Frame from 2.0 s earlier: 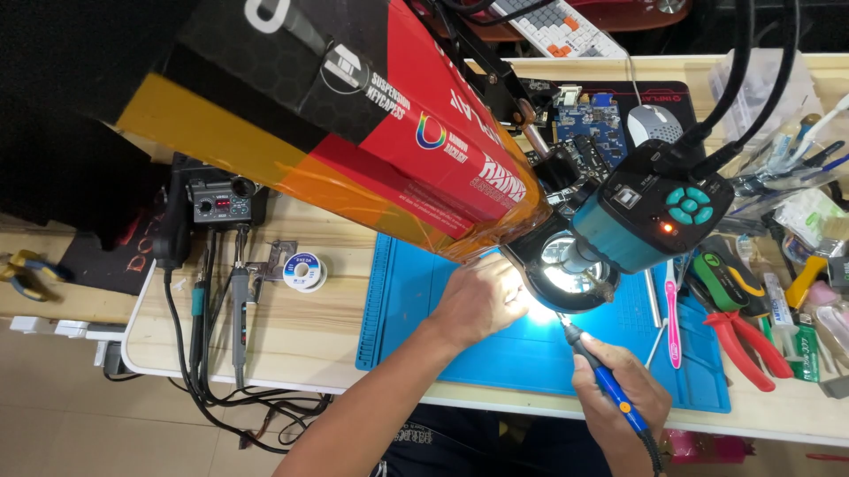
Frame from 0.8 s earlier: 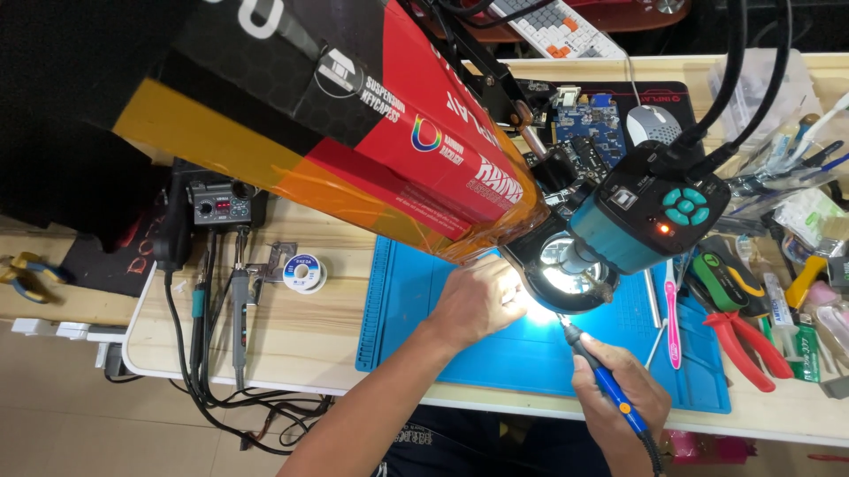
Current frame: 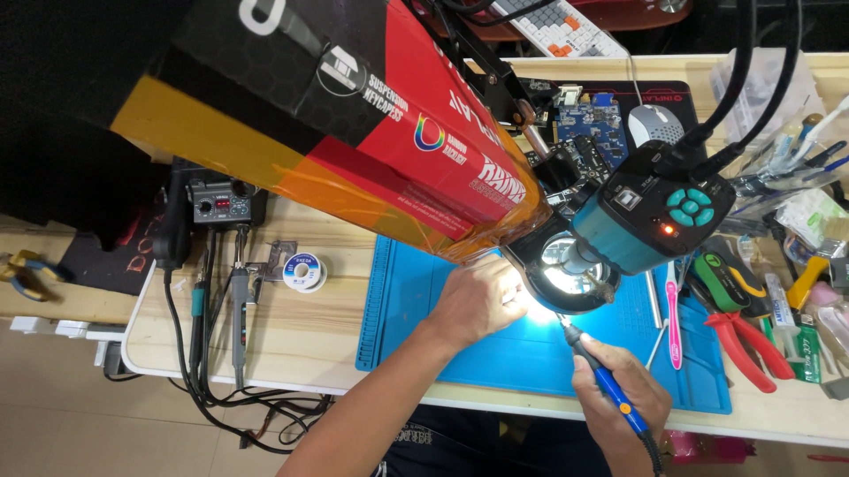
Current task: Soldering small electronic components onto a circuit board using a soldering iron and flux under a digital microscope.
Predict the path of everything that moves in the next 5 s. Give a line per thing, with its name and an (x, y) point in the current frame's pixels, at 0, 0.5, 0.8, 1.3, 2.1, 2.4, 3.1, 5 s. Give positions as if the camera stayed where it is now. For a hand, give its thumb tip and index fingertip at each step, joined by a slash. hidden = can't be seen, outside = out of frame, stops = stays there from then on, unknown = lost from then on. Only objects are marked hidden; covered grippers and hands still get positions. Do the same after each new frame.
left hand: (513, 298)/(506, 294) (514, 296)/(509, 292) (513, 297)/(508, 292) (513, 296)/(509, 292) (512, 296)/(507, 293) (514, 296)/(509, 292) (514, 298)/(511, 293) (475, 258)/(467, 250)

